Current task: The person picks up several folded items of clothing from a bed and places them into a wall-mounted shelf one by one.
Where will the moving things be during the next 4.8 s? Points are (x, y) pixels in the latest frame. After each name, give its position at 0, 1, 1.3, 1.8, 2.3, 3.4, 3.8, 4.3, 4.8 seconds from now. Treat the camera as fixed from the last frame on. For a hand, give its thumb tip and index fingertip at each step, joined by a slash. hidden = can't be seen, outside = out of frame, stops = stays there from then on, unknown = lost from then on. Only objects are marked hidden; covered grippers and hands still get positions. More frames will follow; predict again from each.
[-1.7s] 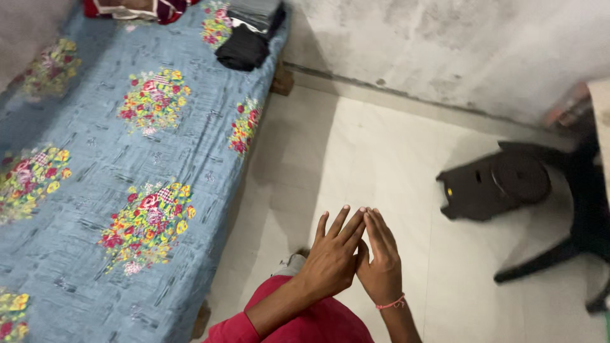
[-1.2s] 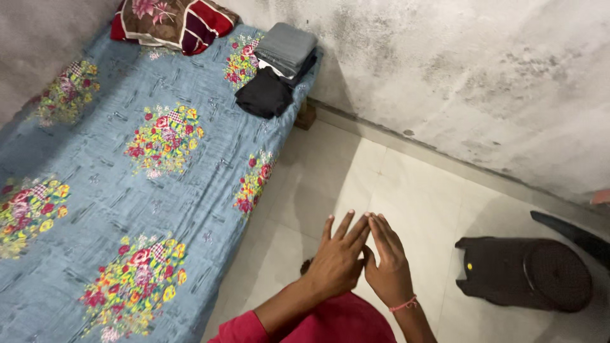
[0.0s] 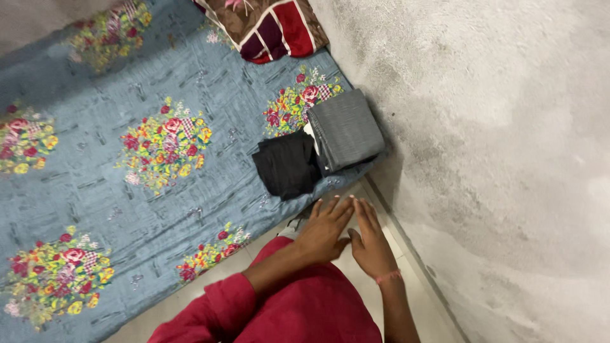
folded grey trousers: (346, 130) (344, 130) (345, 126) (343, 110) (325, 99) (297, 277) outside outside outside
left hand: (348, 240)/(353, 202) (339, 150)/(319, 156) (336, 136)/(320, 149) (324, 116)/(325, 119) (310, 128)/(299, 120) outside/(270, 329) outside outside outside
right hand: (350, 231)/(356, 199) (370, 137)/(380, 137) (369, 128)/(382, 131) (367, 103)/(370, 105) (366, 88)/(353, 89) (316, 229)/(299, 239) (285, 312)/(276, 326) outside outside

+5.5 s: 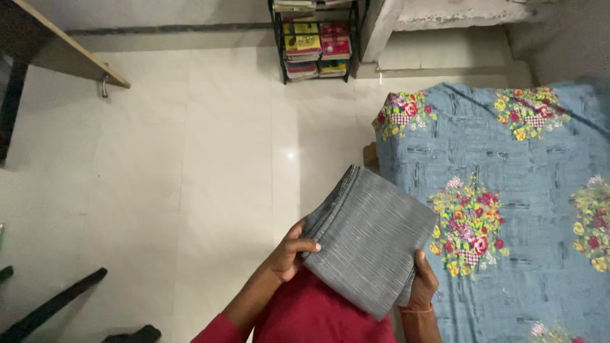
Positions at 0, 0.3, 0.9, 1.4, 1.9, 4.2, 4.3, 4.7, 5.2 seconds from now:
folded grey trousers: (370, 240) (346, 181) (339, 77) outside outside outside outside outside hidden
left hand: (317, 246)/(326, 217) (291, 177)/(305, 156) (296, 77)/(299, 69) (321, 5)/outside outside outside outside outside outside
right hand: (422, 252)/(404, 236) (395, 202)/(379, 188) (386, 85)/(370, 84) outside/(390, 5) outside unknown

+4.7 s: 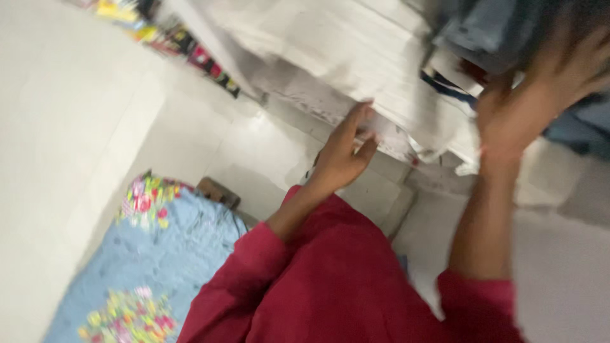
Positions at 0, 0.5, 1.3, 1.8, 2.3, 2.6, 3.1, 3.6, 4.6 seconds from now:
left hand: (377, 139)/(369, 98) (229, 165)/(190, 129) outside outside outside outside outside outside outside
right hand: (504, 80)/(545, 27) (225, 158)/(199, 120) outside outside outside outside outside outside outside

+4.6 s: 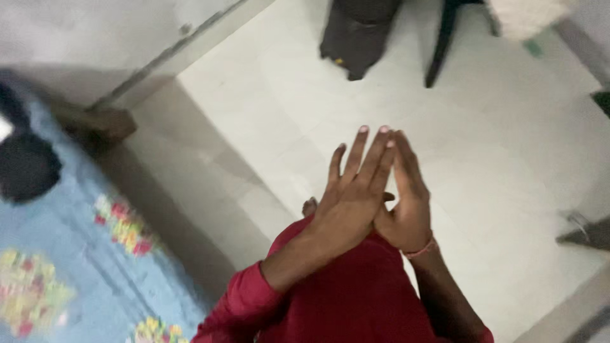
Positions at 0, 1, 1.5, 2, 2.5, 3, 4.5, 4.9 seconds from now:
folded white garment: (4, 128) (4, 128) (4, 128) (4, 128) (4, 128) (3, 131) outside (57, 234)
left hand: (387, 194)/(389, 146) outside outside outside outside outside/(16, 143) outside (7, 246)/(37, 274)
right hand: (371, 184)/(392, 138) outside outside outside outside outside outside (2, 224)/(6, 250)

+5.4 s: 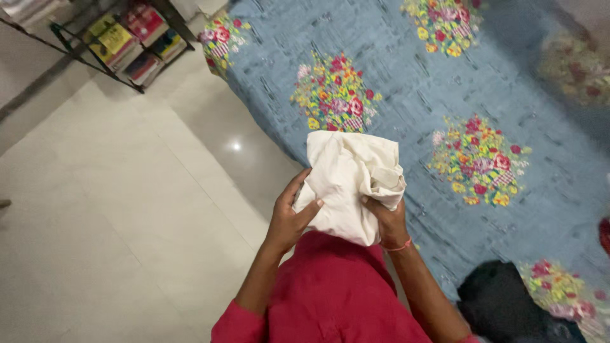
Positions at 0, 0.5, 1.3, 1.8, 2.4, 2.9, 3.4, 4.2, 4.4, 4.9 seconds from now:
folded white garment: (351, 185) (228, 63) outside outside outside outside outside hidden hidden hidden
left hand: (321, 203)/(313, 172) (195, 75)/(188, 62) outside outside outside outside outside outside outside outside
right hand: (361, 202)/(369, 176) (253, 82)/(261, 62) outside outside outside unknown

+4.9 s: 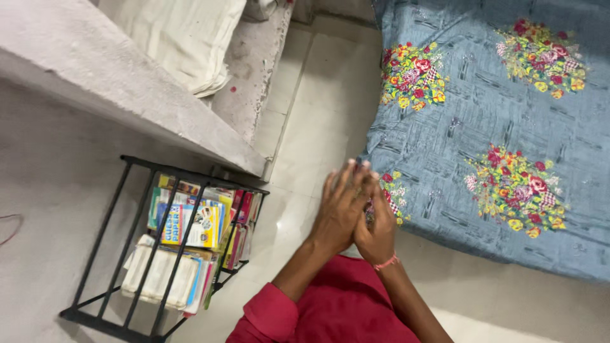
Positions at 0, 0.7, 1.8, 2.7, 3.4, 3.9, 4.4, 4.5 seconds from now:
left hand: (365, 206)/(374, 171) outside outside outside outside outside outside outside
right hand: (362, 206)/(374, 174) outside/(561, 333) outside outside outside outside outside outside

